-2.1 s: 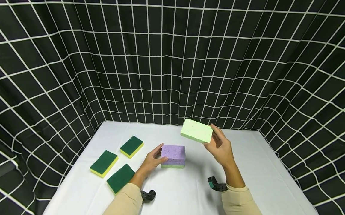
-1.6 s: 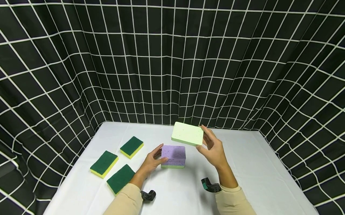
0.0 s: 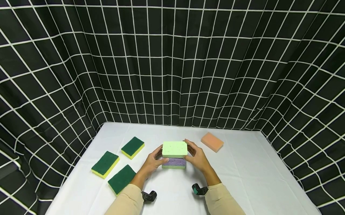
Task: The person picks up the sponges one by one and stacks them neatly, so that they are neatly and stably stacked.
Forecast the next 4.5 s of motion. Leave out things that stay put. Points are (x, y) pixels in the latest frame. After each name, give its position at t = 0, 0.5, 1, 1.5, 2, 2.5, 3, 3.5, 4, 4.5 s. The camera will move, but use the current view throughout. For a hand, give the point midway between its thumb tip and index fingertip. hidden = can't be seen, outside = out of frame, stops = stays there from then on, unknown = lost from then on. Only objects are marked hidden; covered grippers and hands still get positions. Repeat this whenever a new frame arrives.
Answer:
right hand: (188, 148) (188, 149) (188, 150) (188, 150) (188, 149) (189, 149) (195, 140) (203, 131) (219, 123) (227, 123)

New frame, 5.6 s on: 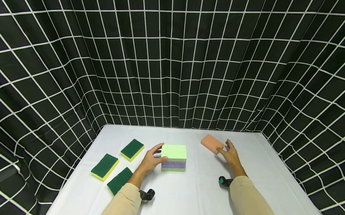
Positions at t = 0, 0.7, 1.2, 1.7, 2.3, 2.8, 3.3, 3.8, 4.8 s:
orange sponge: (212, 144) (212, 144) (216, 144) (221, 140) (219, 130) (218, 127) (212, 128) (202, 130) (177, 144)
right hand: (226, 143) (224, 147) (229, 145) (234, 140) (234, 133) (234, 129) (227, 130) (217, 133) (190, 142)

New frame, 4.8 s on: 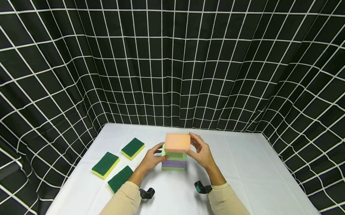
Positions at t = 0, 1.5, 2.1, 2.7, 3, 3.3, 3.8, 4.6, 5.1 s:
left hand: (170, 150) (169, 150) (168, 150) (159, 141) (154, 137) (145, 135) (125, 144) (110, 165) (113, 173)
right hand: (191, 142) (188, 147) stops

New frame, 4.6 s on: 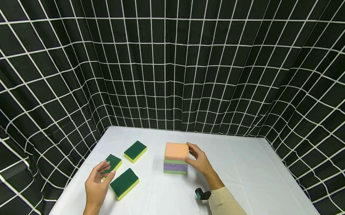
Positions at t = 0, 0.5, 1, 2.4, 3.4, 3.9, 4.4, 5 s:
green and yellow scouring sponge: (125, 183) (125, 183) (125, 183) (123, 179) (137, 148) (151, 138) (164, 137) (173, 143)
left hand: (113, 166) (115, 174) (121, 178) (118, 184) (131, 151) (145, 141) (158, 138) (168, 141)

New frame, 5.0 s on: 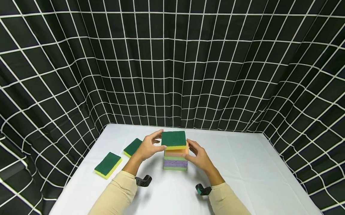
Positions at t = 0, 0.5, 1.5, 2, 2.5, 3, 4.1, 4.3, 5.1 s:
left hand: (168, 138) (172, 140) (172, 141) (172, 141) (171, 141) (171, 141) (150, 128) (143, 128) (117, 133)
right hand: (188, 147) (188, 147) (188, 147) (192, 142) (189, 139) (188, 141) stops

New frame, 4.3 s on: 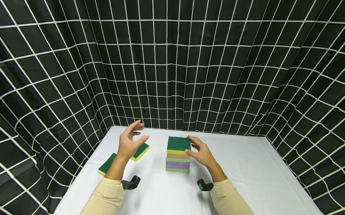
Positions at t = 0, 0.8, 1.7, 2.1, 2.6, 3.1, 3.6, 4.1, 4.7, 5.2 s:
green and yellow scouring sponge: (108, 165) (108, 165) (108, 165) (108, 165) (108, 165) (113, 165) (109, 161) (121, 144) (149, 131) (160, 129)
left hand: (146, 129) (122, 133) (106, 151) (106, 161) (108, 170) (108, 173) (103, 167) (115, 150) (142, 135) (152, 132)

